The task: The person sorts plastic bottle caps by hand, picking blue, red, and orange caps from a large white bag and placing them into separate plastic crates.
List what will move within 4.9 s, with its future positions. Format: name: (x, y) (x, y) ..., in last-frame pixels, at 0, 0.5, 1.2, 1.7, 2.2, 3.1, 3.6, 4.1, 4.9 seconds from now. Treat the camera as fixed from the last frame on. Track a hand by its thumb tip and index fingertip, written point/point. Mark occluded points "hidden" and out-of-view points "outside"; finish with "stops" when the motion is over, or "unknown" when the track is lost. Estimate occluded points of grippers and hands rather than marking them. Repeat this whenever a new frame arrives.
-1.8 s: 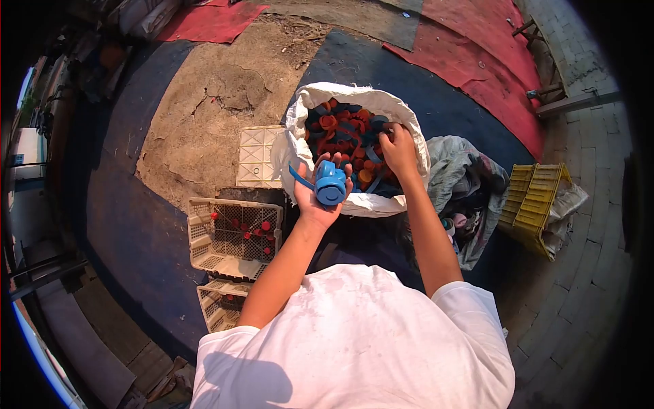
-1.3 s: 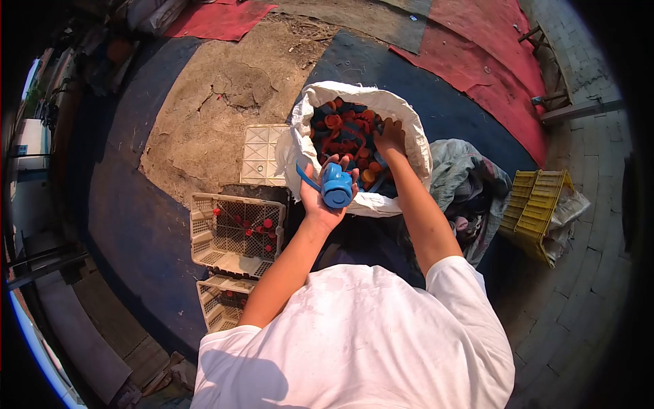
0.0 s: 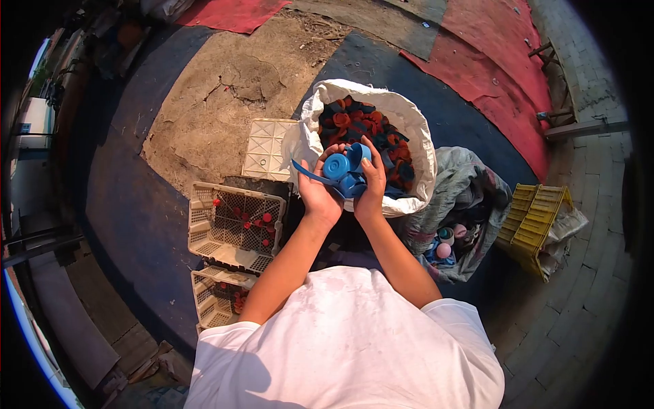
bunch of blue plastic caps: (345, 171) (302, 187) (243, 280) (241, 363) (244, 388) (234, 385) (226, 384) (213, 376) hidden
left hand: (301, 160)/(334, 147) (259, 193)/(286, 172) (223, 294)/(228, 274) (235, 374)/(228, 363) (244, 396)/(237, 387) (230, 391)/(228, 385) (221, 387)/(220, 380) (218, 386)/(219, 374) (232, 379)/(232, 374)
right hand: (366, 161)/(363, 139) (315, 177)/(308, 151) (237, 273)/(224, 252) (231, 362)/(221, 349) (233, 391)/(226, 380) (226, 385)/(222, 378) (218, 383)/(215, 378) (213, 377)/(213, 367) (237, 370)/(240, 366)

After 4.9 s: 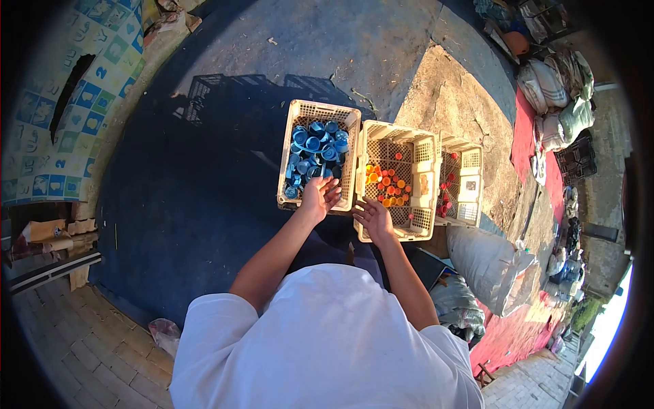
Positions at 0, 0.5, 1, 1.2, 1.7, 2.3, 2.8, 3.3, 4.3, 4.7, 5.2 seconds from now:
bunch of blue plastic caps: hidden hidden hidden hidden hidden hidden hidden (513, 298) (526, 270) stops
left hand: (321, 177)/(331, 177) (352, 179)/(356, 177) (433, 246)/(436, 233) (466, 265)/(465, 257) (489, 282)/(489, 285) (520, 278)/(517, 282) (530, 273)/(525, 278) (532, 279)/(527, 284) (531, 265)/(530, 268) stops
right hand: (373, 200)/(364, 199) (420, 238)/(413, 234) (446, 290)/(444, 285) (452, 315)/(448, 309) (455, 332)/(453, 326) (515, 307)/(515, 306) (508, 293)/(506, 294) (511, 301)/(513, 300) (503, 285)/(503, 286) (504, 286)/(503, 285) (512, 291)/(511, 293)

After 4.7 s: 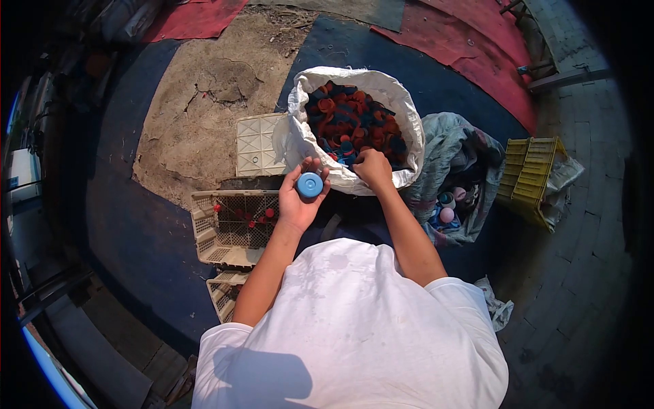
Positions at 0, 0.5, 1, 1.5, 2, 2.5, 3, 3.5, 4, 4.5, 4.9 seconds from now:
left hand: (297, 168)/(308, 161) (300, 166)/(311, 158) (306, 163)/(324, 158) (284, 163)/(312, 154) (285, 166)/(313, 163) (276, 170)/(302, 165) (278, 166)/(303, 161) (282, 159)/(304, 152) (286, 165)/(300, 156) stops
right hand: (358, 168)/(358, 161) (366, 155)/(372, 153) (358, 146)/(363, 145) (323, 199)/(321, 194) (391, 140)/(394, 134) (392, 146)/(395, 137) (367, 139)/(367, 127) (318, 188)/(312, 168) (388, 165)/(386, 155) (390, 168)/(386, 161) (389, 147)/(389, 140)

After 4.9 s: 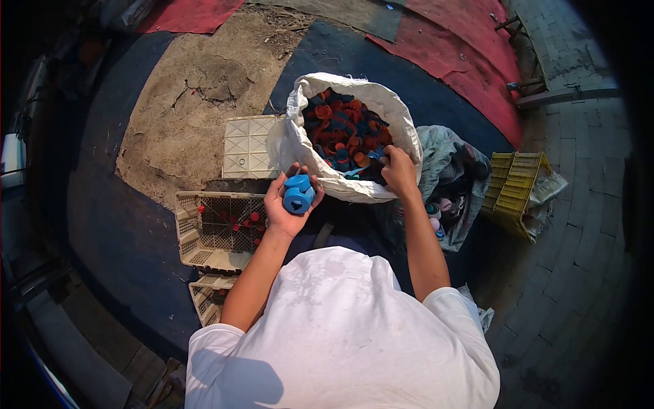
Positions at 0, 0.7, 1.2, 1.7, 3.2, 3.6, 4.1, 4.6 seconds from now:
bunch of blue plastic caps: (297, 194) (319, 187) (315, 187) (317, 181) (337, 170) (330, 168) (297, 199) (255, 284)
left hand: (282, 174)/(296, 166) (303, 163)/(325, 151) (291, 166)/(315, 151) (287, 167)/(311, 148) (314, 154)/(330, 138) (301, 157)/(314, 134) (264, 201)/(274, 173) (235, 294)/(234, 279)
right hand: (384, 158)/(384, 150) (353, 161)/(354, 152) (334, 162)/(338, 157) (338, 163)/(330, 165) (354, 151)/(343, 130) (352, 148)/(339, 125) (315, 175)/(292, 162) (250, 266)/(235, 262)

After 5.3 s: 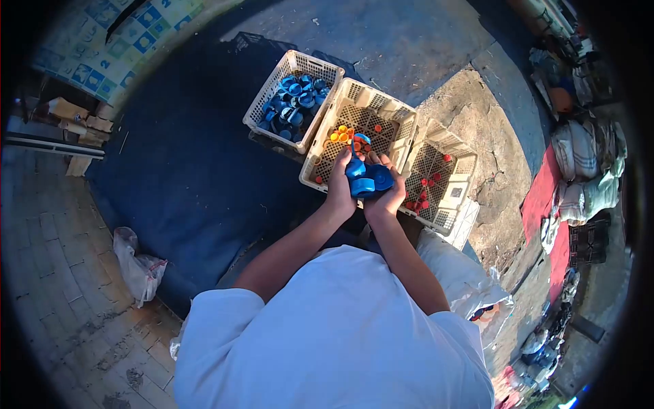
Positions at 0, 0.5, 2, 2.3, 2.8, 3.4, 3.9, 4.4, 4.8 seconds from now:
bunch of blue plastic caps: (366, 178) (310, 168) hidden hidden hidden hidden hidden hidden hidden
left hand: (348, 153)/(354, 151) (280, 153)/(294, 146) (259, 108)/(269, 111) (255, 112)/(263, 112) (290, 120)/(299, 112) (384, 223)/(389, 221) (426, 288)/(425, 291) (468, 289)/(465, 294) (488, 299)/(481, 307)
right hand: (396, 168)/(380, 155) (336, 148)/(320, 140) (286, 108)/(291, 114) (289, 120)/(287, 124) (338, 167)/(332, 163) (381, 285)/(382, 279) (374, 344)/(375, 339) (444, 342)/(446, 341) (480, 336)/(479, 334)

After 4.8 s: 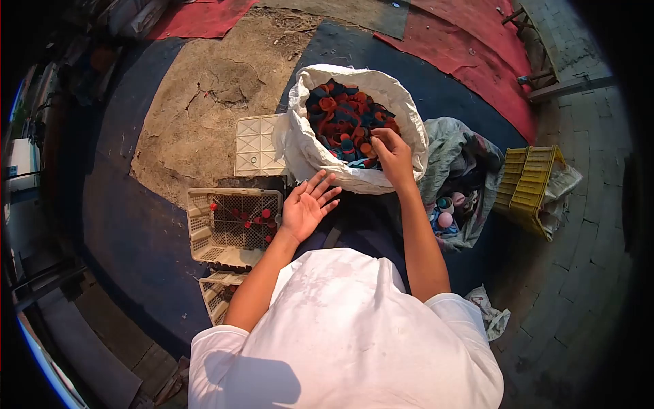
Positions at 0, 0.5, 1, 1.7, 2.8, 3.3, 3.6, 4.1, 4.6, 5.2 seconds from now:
flat round blue lid: hidden hidden (360, 109) (376, 133) (372, 130) (328, 161) (317, 167) (314, 169) (312, 170) (320, 172)
small teal bottle cap: hidden hidden hidden hidden (343, 145) (343, 144) (333, 152) (330, 154) (327, 156) (335, 157)
blue cap with strap: hidden hidden hidden hidden hidden hidden hidden hidden (361, 115) (325, 142)
left hand: (304, 182)/(325, 171) (292, 180)/(309, 171) (294, 172)/(309, 163) (356, 132)/(358, 122) (331, 129)/(345, 123) (312, 130)/(337, 116) (301, 139)/(324, 121) unknown
right hand: (374, 140)/(373, 132) (346, 114)/(345, 101) (360, 109)/(365, 106) (382, 135)/(372, 130) (378, 133)/(375, 125) (344, 175)/(344, 155) (387, 146)/(388, 136) (377, 157)/(372, 139) (384, 138)/(385, 131) (366, 159)/(361, 146)

